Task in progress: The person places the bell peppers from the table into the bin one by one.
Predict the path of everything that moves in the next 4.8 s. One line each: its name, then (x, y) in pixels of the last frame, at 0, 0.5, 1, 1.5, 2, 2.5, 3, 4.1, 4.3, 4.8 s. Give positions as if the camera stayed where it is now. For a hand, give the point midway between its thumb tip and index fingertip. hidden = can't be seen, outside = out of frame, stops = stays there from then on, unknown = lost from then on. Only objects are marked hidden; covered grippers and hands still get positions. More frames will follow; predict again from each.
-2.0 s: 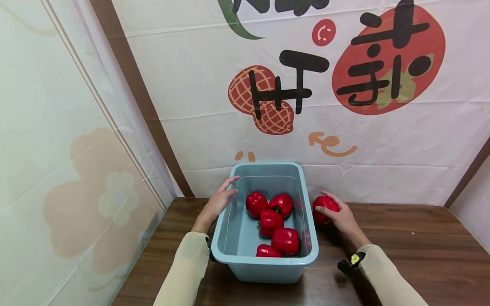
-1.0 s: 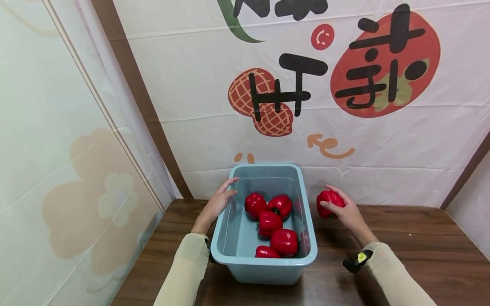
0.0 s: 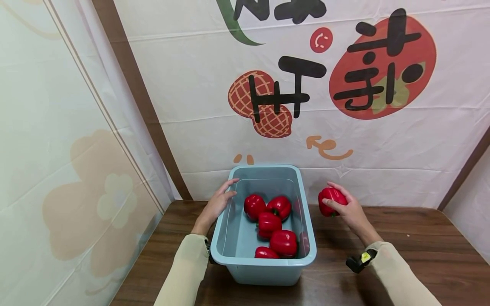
red bell pepper: (332, 201) (333, 199) (333, 197) (333, 196) (334, 195) (334, 192) (335, 190) (336, 187) stops
right hand: (317, 190) (317, 188) (317, 187) (317, 184) (318, 183) (319, 181) (320, 180) (320, 176) (320, 175) (316, 175)

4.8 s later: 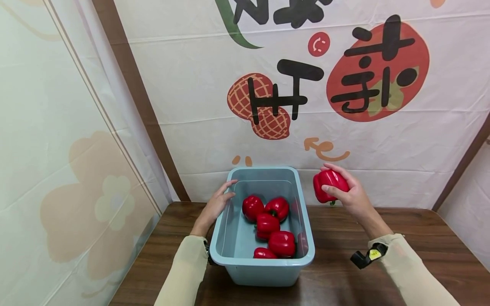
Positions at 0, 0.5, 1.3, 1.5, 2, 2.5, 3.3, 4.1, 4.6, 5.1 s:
red bell pepper: (330, 186) (328, 186) (323, 188) (322, 189) (318, 191) (313, 193) (304, 200) (297, 206) (293, 209) (288, 212)
right hand: (314, 176) (312, 177) (307, 179) (306, 179) (301, 181) (296, 184) (286, 191) (278, 198) (273, 202) (268, 205)

